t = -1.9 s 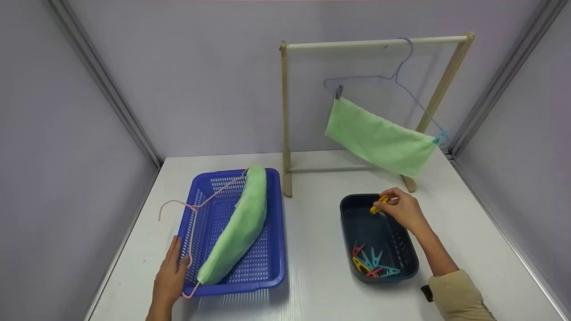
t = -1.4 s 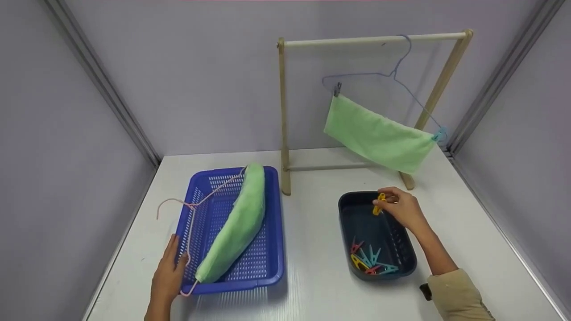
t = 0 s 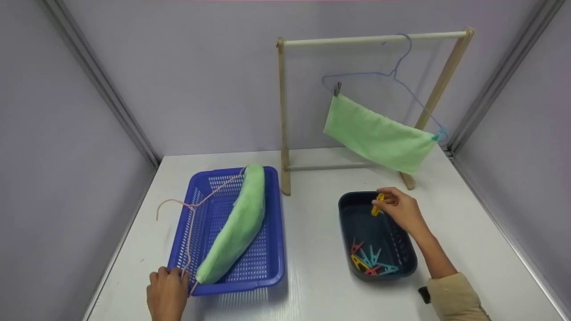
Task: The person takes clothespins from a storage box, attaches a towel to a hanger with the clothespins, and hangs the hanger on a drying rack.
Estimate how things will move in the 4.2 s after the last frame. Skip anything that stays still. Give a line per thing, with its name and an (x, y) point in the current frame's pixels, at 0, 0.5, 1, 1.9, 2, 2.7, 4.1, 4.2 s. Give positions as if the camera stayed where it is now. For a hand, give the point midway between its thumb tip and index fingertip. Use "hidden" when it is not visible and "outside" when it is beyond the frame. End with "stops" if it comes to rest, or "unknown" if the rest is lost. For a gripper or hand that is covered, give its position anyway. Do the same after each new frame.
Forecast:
pink wire hanger: (203, 205) (201, 203) (199, 192) (212, 189) (215, 189) (218, 187) (209, 160) (209, 158)
light green towel: (239, 226) (235, 227) (232, 227) (231, 226) (232, 226) (230, 225) (226, 210) (227, 206)
left hand: (182, 277) (174, 270) (166, 263) (172, 261) (174, 258) (172, 256) (149, 236) (147, 232)

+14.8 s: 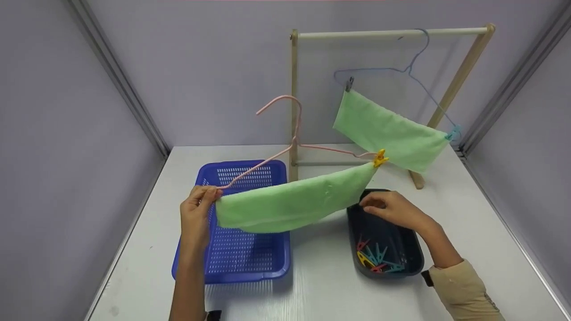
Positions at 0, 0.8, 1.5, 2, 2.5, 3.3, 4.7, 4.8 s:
red clothespin: (361, 243) (361, 243) (361, 243) (361, 243) (361, 243) (361, 243) (369, 214) (370, 212)
right hand: (361, 209) (357, 230) (358, 241) (359, 245) (362, 239) (362, 243) (363, 213) (364, 212)

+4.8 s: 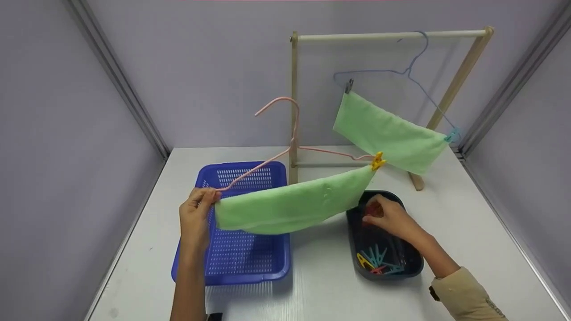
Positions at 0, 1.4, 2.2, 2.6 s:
red clothespin: (369, 214) (360, 207) (343, 195) (325, 189)
right hand: (364, 213) (358, 201) (346, 196) (330, 192)

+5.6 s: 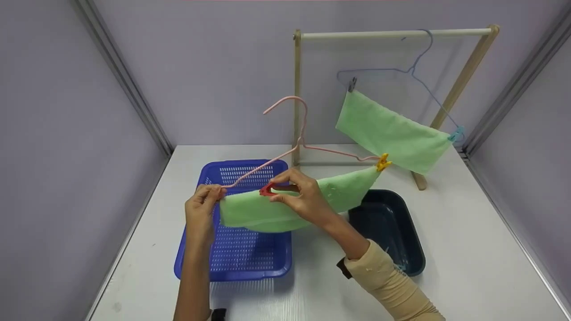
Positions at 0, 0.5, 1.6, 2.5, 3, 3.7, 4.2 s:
light green towel: (282, 211) (282, 214) (303, 197) (304, 198) (303, 198) (303, 198) (287, 211)
red clothespin: (268, 190) (256, 190) (237, 195) (235, 197) stops
right hand: (270, 192) (257, 191) (235, 195) (233, 198) (231, 202) (236, 198) (278, 183)

